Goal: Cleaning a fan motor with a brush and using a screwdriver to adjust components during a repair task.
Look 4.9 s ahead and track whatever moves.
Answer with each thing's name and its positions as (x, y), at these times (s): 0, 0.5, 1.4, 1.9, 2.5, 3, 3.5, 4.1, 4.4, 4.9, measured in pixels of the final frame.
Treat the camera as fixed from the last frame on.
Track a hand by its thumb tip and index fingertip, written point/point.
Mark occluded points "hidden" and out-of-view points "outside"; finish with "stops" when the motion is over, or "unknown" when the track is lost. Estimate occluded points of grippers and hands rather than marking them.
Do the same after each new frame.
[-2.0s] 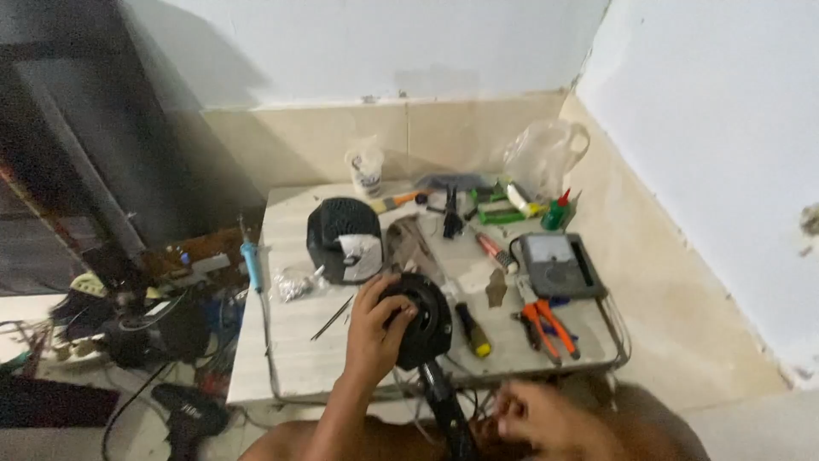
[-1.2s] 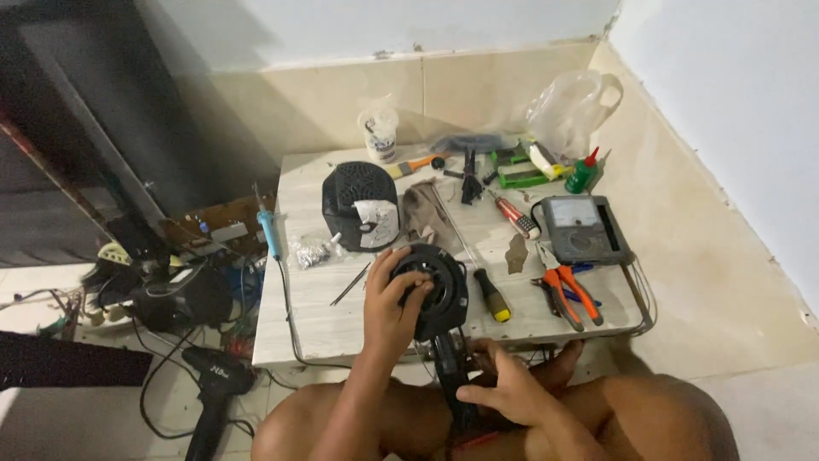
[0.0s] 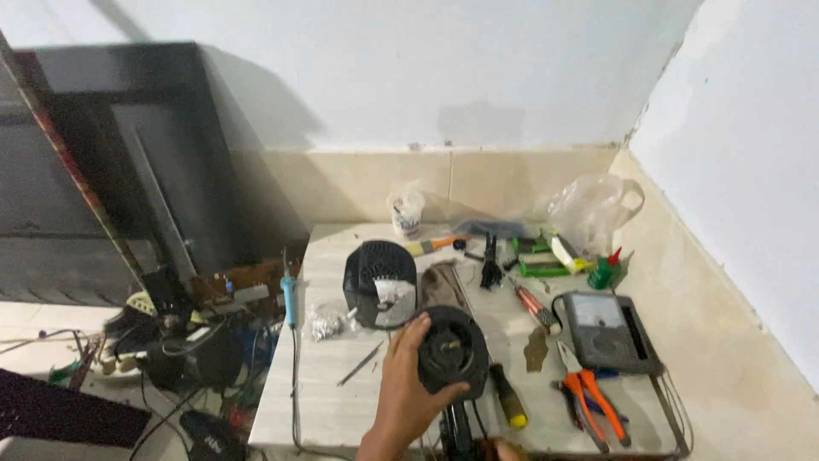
orange-handled paintbrush: (433, 245) (433, 245) (429, 250) (546, 311) (560, 384) (410, 367) (393, 408) (452, 400) (377, 348) (432, 350)
left hand: (461, 391)/(427, 321) (462, 393)/(429, 321) (462, 383)/(431, 316) (461, 391)/(420, 317) (462, 393)/(415, 315) (421, 389)/(402, 342) (420, 392)/(404, 352) (428, 395)/(406, 352) (432, 396)/(413, 348) (449, 412)/(437, 354)

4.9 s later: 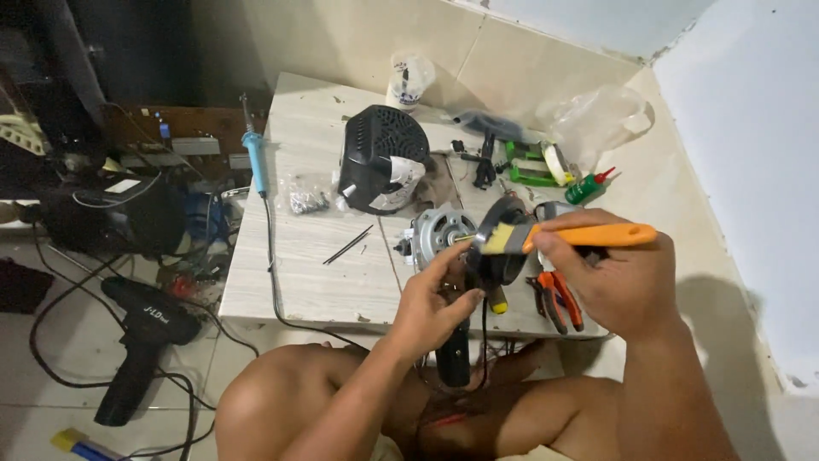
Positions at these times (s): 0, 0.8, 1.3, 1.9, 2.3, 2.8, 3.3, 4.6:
round black plastic motor cover: (499, 243) (516, 266) (509, 261) (503, 258) (499, 261) (506, 263) (505, 258) (490, 251)
orange-handled paintbrush: (563, 237) (613, 247) (563, 289) (562, 321) (562, 285) (593, 282) (589, 278) (583, 291)
left hand: (474, 299)/(471, 242) (486, 308)/(496, 256) (479, 305)/(477, 256) (477, 297)/(465, 245) (474, 299)/(465, 246) (473, 295)/(464, 244) (471, 292)/(461, 241) (455, 279)/(446, 237)
right hand: (545, 233)/(551, 219) (592, 246)/(594, 249) (552, 281)/(555, 278) (544, 333)/(538, 325) (560, 294)/(557, 284) (566, 283)/(568, 274) (561, 280)/(564, 274) (558, 289)/(565, 280)

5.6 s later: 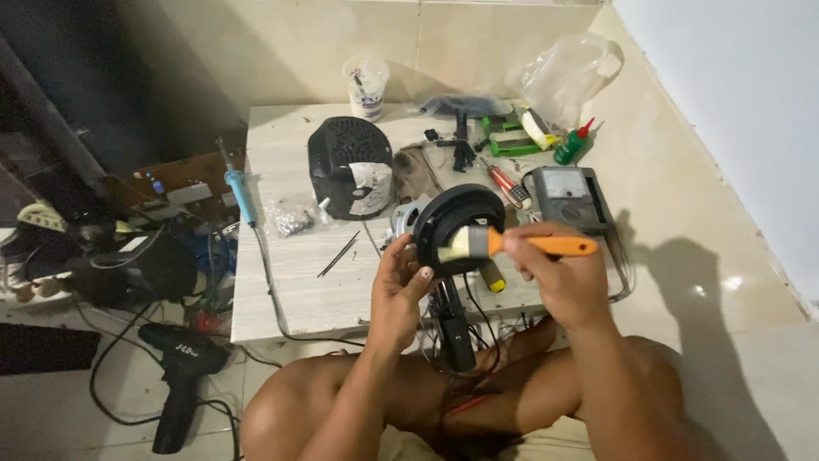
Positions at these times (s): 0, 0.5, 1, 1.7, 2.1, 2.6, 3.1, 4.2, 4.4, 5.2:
round black plastic motor cover: (459, 229) (457, 231) (457, 233) (464, 228) (472, 232) (462, 231) (475, 236) (449, 234) (452, 238) (440, 245)
orange-handled paintbrush: (517, 243) (530, 247) (531, 258) (525, 280) (549, 220) (508, 265) (485, 293) (552, 260) (528, 300) (571, 242)
left hand: (429, 269)/(411, 232) (426, 269)/(409, 233) (427, 268)/(410, 232) (437, 279)/(424, 237) (453, 288)/(439, 244) (447, 281)/(433, 235) (460, 296)/(444, 241) (429, 285)/(407, 233) (437, 288)/(411, 240) (420, 292)/(408, 258)
right hand: (504, 260)/(502, 248) (507, 263)/(505, 257) (508, 260)/(509, 253) (518, 279)/(520, 270) (530, 227)/(536, 221) (494, 283)/(495, 268) (479, 297)/(477, 277) (540, 275)/(543, 258) (533, 294)/(534, 288) (551, 258)/(557, 244)

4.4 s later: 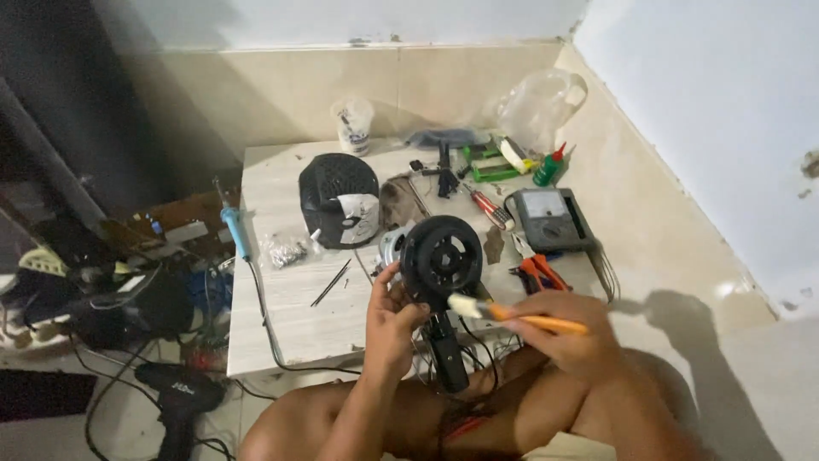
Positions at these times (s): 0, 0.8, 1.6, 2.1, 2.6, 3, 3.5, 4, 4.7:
round black plastic motor cover: (442, 260) (434, 265) (430, 257) (430, 256) (423, 263) (426, 256) (426, 250) (426, 253) (417, 248)
orange-handled paintbrush: (516, 316) (540, 268) (499, 307) (489, 277) (520, 263) (504, 267) (509, 261) (498, 242) (519, 278)
left hand: (429, 309)/(403, 264) (414, 313)/(401, 281) (420, 308)/(398, 285) (420, 309)/(398, 286) (409, 306)/(398, 277) (408, 309)/(395, 283) (416, 303)/(398, 277) (413, 301)/(396, 279) (406, 302)/(397, 265)
right hand: (519, 310)/(520, 304) (536, 275)/(540, 262) (496, 309)/(500, 301) (474, 283)/(479, 274) (482, 271)/(489, 274) (470, 269)/(477, 266) (479, 262)/(482, 262) (492, 237)/(496, 229) (520, 275)/(518, 270)

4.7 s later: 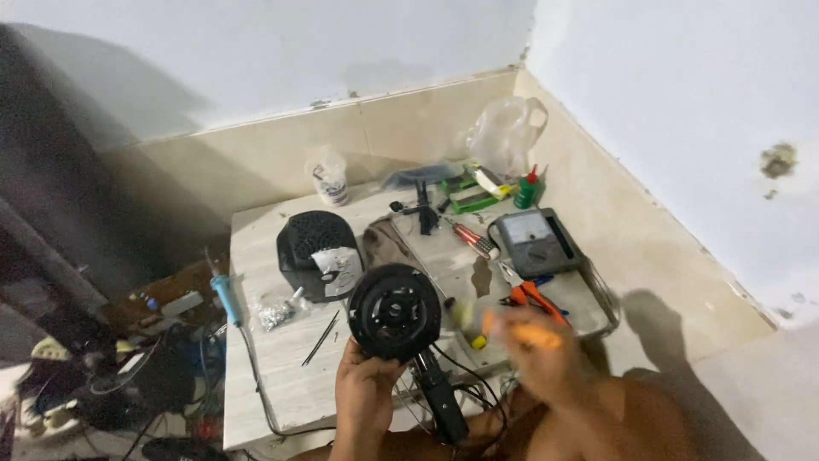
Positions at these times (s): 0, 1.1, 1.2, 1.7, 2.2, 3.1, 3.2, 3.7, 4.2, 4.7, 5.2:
round black plastic motor cover: (394, 311) (397, 304) (398, 305) (399, 293) (395, 308) stops
orange-handled paintbrush: (505, 328) (467, 288) (471, 281) (476, 272) (483, 301) stops
long screwdriver with black and yellow handle: (456, 312) (456, 312) (456, 312) (456, 312) (456, 312) (508, 293) (543, 303) (658, 365) (615, 343) (549, 271) (547, 258)
left hand: (389, 370)/(377, 330) (401, 356)/(385, 324) (396, 353)/(384, 332) (387, 334)/(379, 328) (424, 344)/(366, 279) (380, 380)/(363, 371) (437, 455)/(429, 457) outside outside/(489, 449) (529, 428)/(535, 426) (440, 173)/(436, 175)
right hand: (494, 333)/(494, 327) (464, 324)/(465, 294) (467, 319)/(467, 287) (470, 293)/(475, 283) (456, 325)/(466, 293) (545, 306)/(549, 293) (600, 311)/(602, 298) (771, 373)/(719, 312) (687, 341)/(658, 284) (525, 288)/(520, 277) (526, 277)/(510, 270)

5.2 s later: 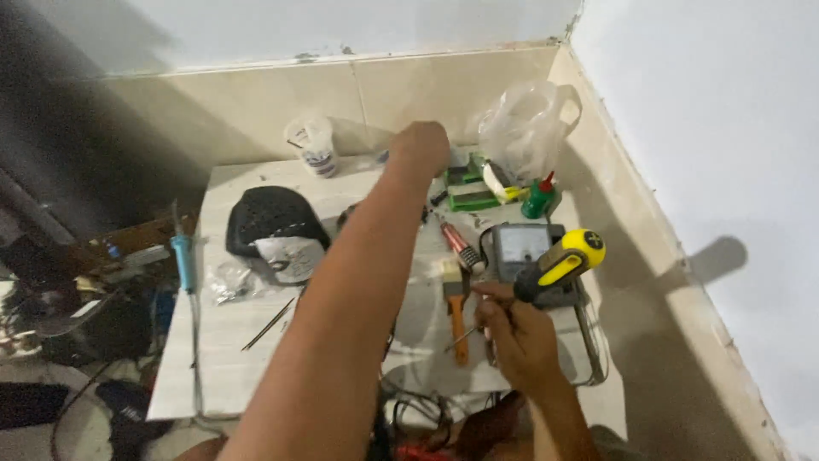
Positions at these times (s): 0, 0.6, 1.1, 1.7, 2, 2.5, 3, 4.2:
long screwdriver with black and yellow handle: (518, 295) (546, 278) (533, 278) (534, 273) stops
left hand: (433, 158)/(431, 159) (395, 190)/(391, 191) (422, 189)/(431, 186) (418, 201)/(424, 202) (425, 207)/(431, 205) (418, 213)/(423, 209) (416, 211)/(415, 210) (418, 205)/(403, 198)
right hand: (486, 314)/(472, 299) (507, 297)/(491, 288) (493, 298)/(479, 283) (493, 296)/(480, 279) (490, 294)/(477, 279) stops

